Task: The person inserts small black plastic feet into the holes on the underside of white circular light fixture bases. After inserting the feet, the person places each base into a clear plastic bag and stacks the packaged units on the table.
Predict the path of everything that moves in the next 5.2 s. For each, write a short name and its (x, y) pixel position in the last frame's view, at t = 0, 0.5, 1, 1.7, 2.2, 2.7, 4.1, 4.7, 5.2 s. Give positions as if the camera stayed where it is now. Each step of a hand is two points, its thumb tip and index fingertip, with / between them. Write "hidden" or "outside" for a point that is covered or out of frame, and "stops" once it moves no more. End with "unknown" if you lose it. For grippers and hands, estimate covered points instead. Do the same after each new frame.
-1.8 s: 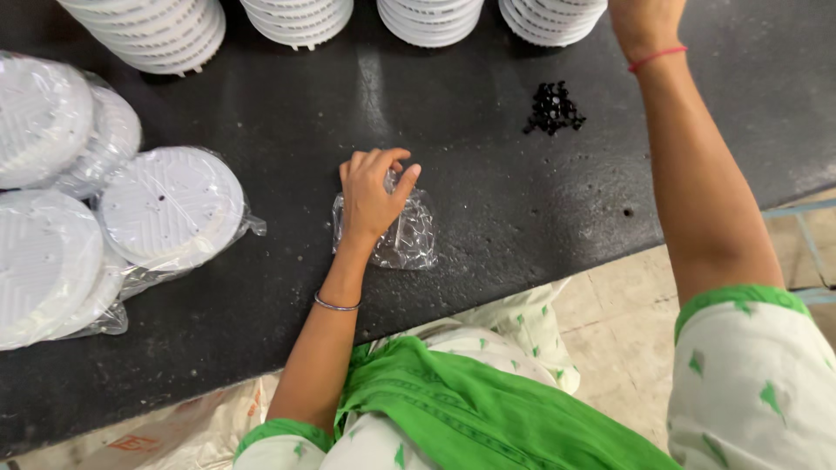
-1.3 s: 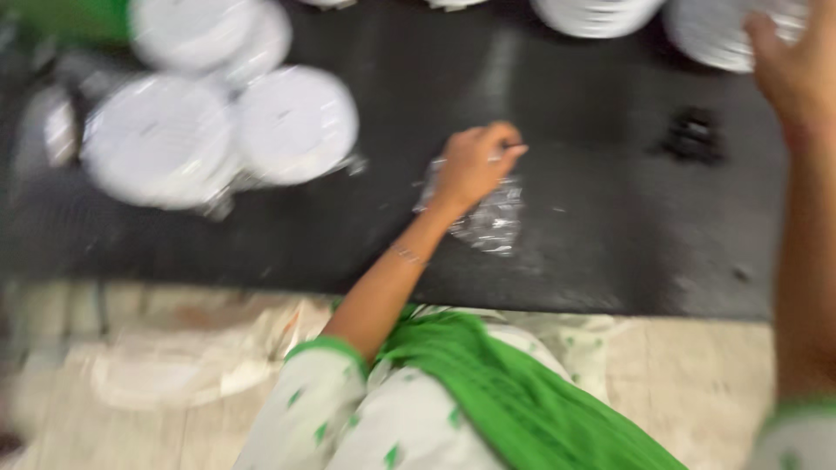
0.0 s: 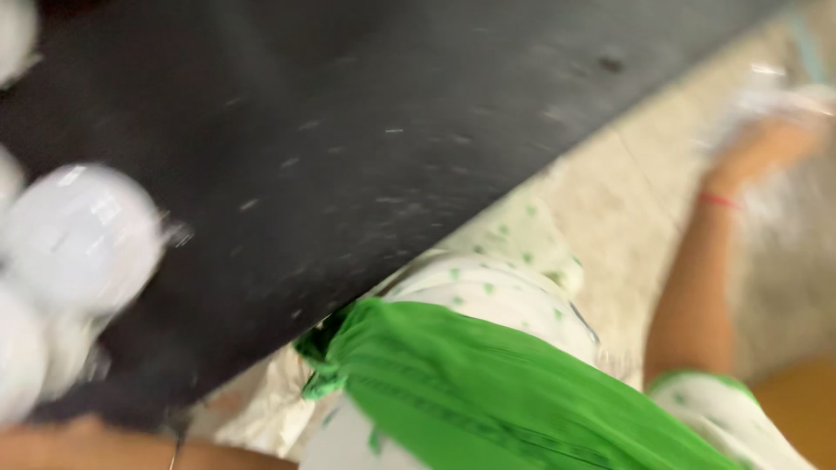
clear plastic packaging bag: (10, 355) (31, 361) outside outside (150, 228) (261, 153) (310, 109) (290, 115) (232, 143)
white round light fixture base: (8, 355) (29, 361) outside outside (151, 230) (257, 155) (298, 115) (279, 123) (229, 143)
left hand: (26, 387)/outside (69, 361)/(15, 375) outside outside (120, 249)/(62, 250) (241, 176)/(202, 135) (294, 117)/(248, 74) (276, 140)/(234, 98) (234, 132)/(166, 104)
right hand: (759, 104)/(762, 101) (523, 135)/(523, 118) (484, 142)/(481, 128) (482, 149)/(480, 139) (500, 146)/(497, 132) (542, 184)/(532, 176) (520, 109)/(516, 103) (514, 113)/(511, 110) (609, 141)/(606, 137)

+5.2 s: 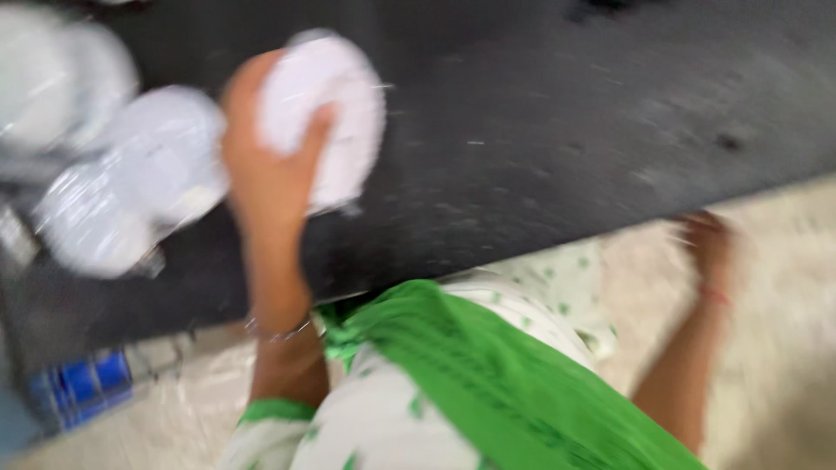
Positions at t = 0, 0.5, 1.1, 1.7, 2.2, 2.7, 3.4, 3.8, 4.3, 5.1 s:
clear plastic packaging bag: (323, 123) (262, 172) (278, 189) (297, 182) (307, 172) (371, 175) (442, 172) (443, 166) (316, 138) (343, 148)
white round light fixture base: (320, 120) (244, 177) (252, 199) (264, 197) (282, 195) (343, 190) (389, 178) (408, 166) (429, 104) (441, 115)
white round light fixture base: hidden (276, 168) (299, 182) (315, 182) hidden hidden hidden hidden hidden hidden
left hand: (327, 110)/(277, 69) (187, 168)/(216, 113) (295, 215)/(267, 173) (218, 184)/(208, 186) (324, 192)/(284, 143) (366, 154)/(355, 150) (333, 144)/(312, 121) (348, 119)/(350, 127) (246, 136)/(238, 142) (368, 68)/(355, 97)
right hand: (691, 218)/(689, 213) (628, 108)/(624, 100) (316, 203)/(292, 167) (376, 153)/(372, 149) (356, 193)/(325, 136) (478, 166)/(441, 159) (504, 177)/(523, 139) (473, 154)/(476, 144) (502, 115)/(500, 114) (547, 78)/(549, 62)

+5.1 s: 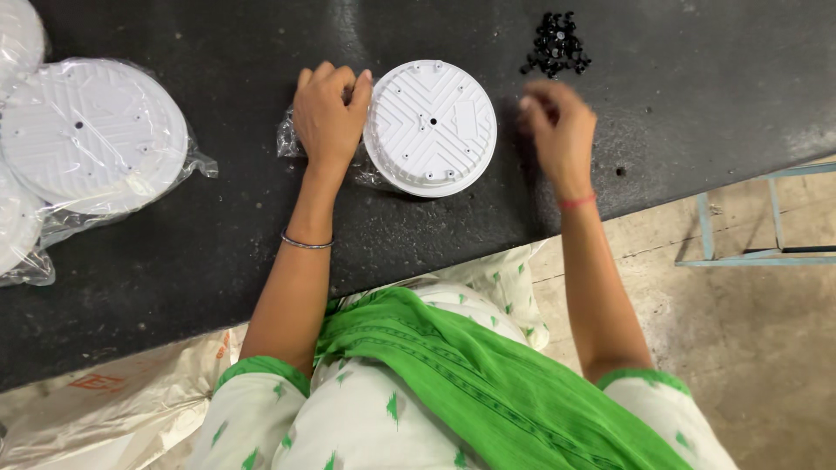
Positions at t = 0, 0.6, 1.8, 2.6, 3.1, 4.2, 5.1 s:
left hand: (371, 75)/(352, 99) (352, 65)/(328, 77) (366, 77)/(349, 82) (364, 76)/(348, 80) (365, 77)/(348, 82) (374, 75)/(370, 72) (366, 73)/(362, 72)
right hand: (524, 104)/(524, 93) (527, 71)/(528, 58) (433, 125)/(427, 110) (434, 124)/(440, 96) (428, 117)/(426, 93) outside (509, 9)/(497, 10)

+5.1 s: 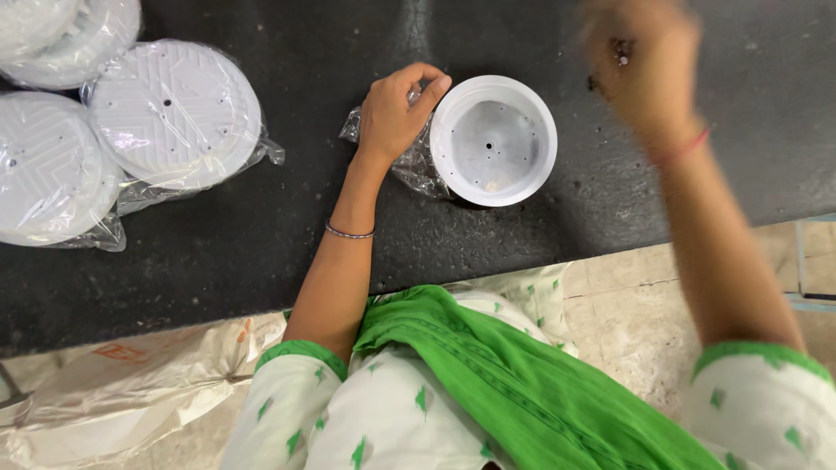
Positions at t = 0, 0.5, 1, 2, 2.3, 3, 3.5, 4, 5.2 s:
clear plastic packaging bag: (402, 154) (420, 152) (415, 148) (401, 165) (402, 161) (403, 160) (402, 160) (400, 162) (410, 176)
white round light fixture base: (492, 141) (542, 92) (528, 133) (485, 149) (485, 150) (485, 149) (484, 149) (483, 151) (501, 141)
left hand: (447, 79)/(440, 78) (444, 74)/(440, 72) (443, 71)/(439, 72) (421, 66)/(440, 66) (419, 64)/(436, 56) (422, 68)/(436, 54) (421, 67)/(433, 54) (422, 67)/(433, 53) (457, 101)/(445, 111)
right hand: (603, 32)/(592, 32) (562, 139)/(566, 117) (605, 143)/(586, 131) (451, 154)/(458, 104) (432, 160)/(430, 113) (448, 143)/(445, 101) (448, 151)/(436, 117) (477, 227)/(473, 203) (603, 99)/(603, 86)

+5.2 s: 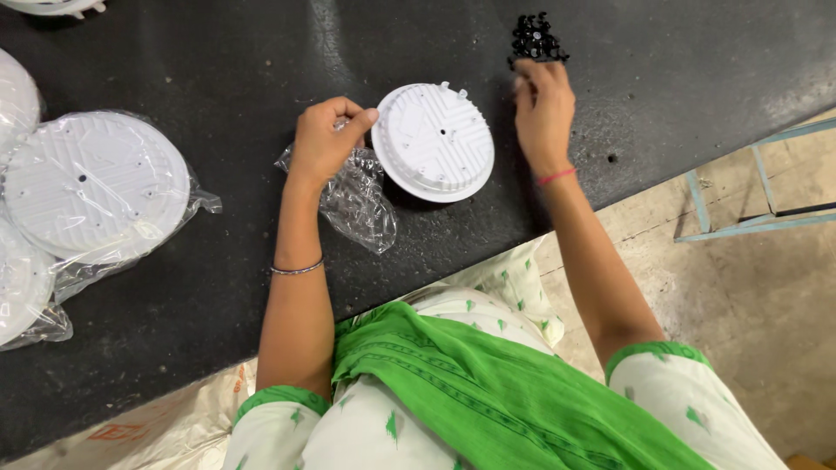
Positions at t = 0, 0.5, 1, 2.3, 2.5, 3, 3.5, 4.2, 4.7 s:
clear plastic packaging bag: (350, 196) (350, 195) (351, 195) (349, 198) (349, 198) (350, 199) (351, 198) (349, 206) (374, 232)
white round light fixture base: (434, 141) (438, 142) (438, 142) (436, 143) (436, 142) (436, 142) (436, 143) (437, 169) (479, 231)
small black plastic foot: hidden hidden (455, 119) (444, 137) (444, 137) (445, 139) (444, 139) (440, 166) (485, 232)
left hand: (376, 113)/(369, 124) (374, 113)/(367, 115) (372, 114)/(366, 117) (372, 114)/(363, 116) (372, 113)/(363, 116) (373, 111)/(364, 113) (372, 112)/(363, 113) (378, 123)/(372, 119) (434, 185)/(438, 176)
right hand: (520, 79)/(517, 66) (512, 83)/(513, 74) (463, 120)/(462, 109) (450, 142)/(445, 96) (451, 141)/(445, 97) (450, 133)/(434, 81) (446, 134)/(428, 82) (503, 110)/(468, 104) (528, 276)/(511, 266)

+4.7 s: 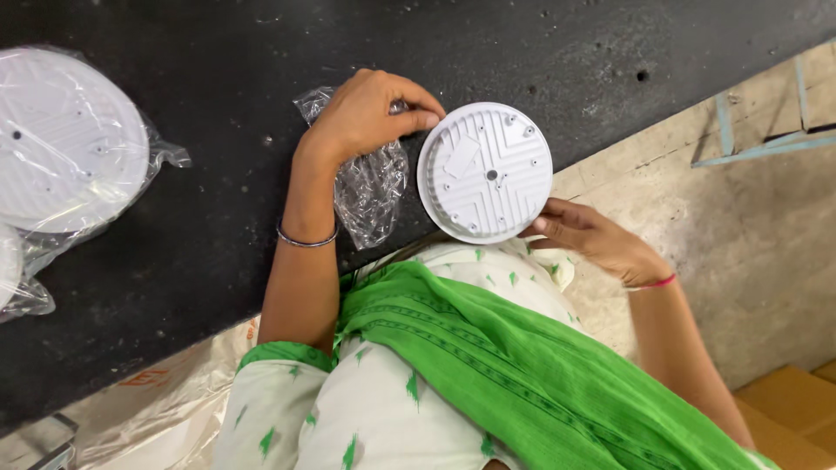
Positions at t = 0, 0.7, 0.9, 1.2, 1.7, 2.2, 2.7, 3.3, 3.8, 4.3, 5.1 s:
clear plastic packaging bag: (364, 180) (321, 176) (326, 173) (342, 173) (349, 170) (349, 171) (349, 168) (348, 167) (349, 169) (350, 171) (345, 156)
white round light fixture base: (485, 172) (418, 83) (414, 78) (411, 77) (417, 74) (407, 77) (409, 74) (409, 77) (410, 75) (412, 71) outside
small black plastic foot: (491, 174) (413, 91) (409, 86) (409, 84) (409, 83) (410, 82) hidden hidden (408, 83) (410, 78) hidden
left hand: (431, 121)/(435, 109) (308, 4)/(371, 25) (330, 22)/(369, 26) (342, 16)/(362, 9) (363, 37)/outside (373, 55)/(369, 4) (364, 53)/(358, 0) (365, 55)/(360, 4) (370, 50)/(365, 3) (338, 17)/(359, 4) (334, 3)/outside
right hand: (540, 221)/(521, 211) (461, 166)/(429, 161) (455, 161)/(425, 154) (441, 165)/(416, 149) (367, 81)/outside (409, 56)/outside (374, 47)/outside (376, 49)/outside (437, 139)/(430, 105) (456, 143)/(441, 130) outside

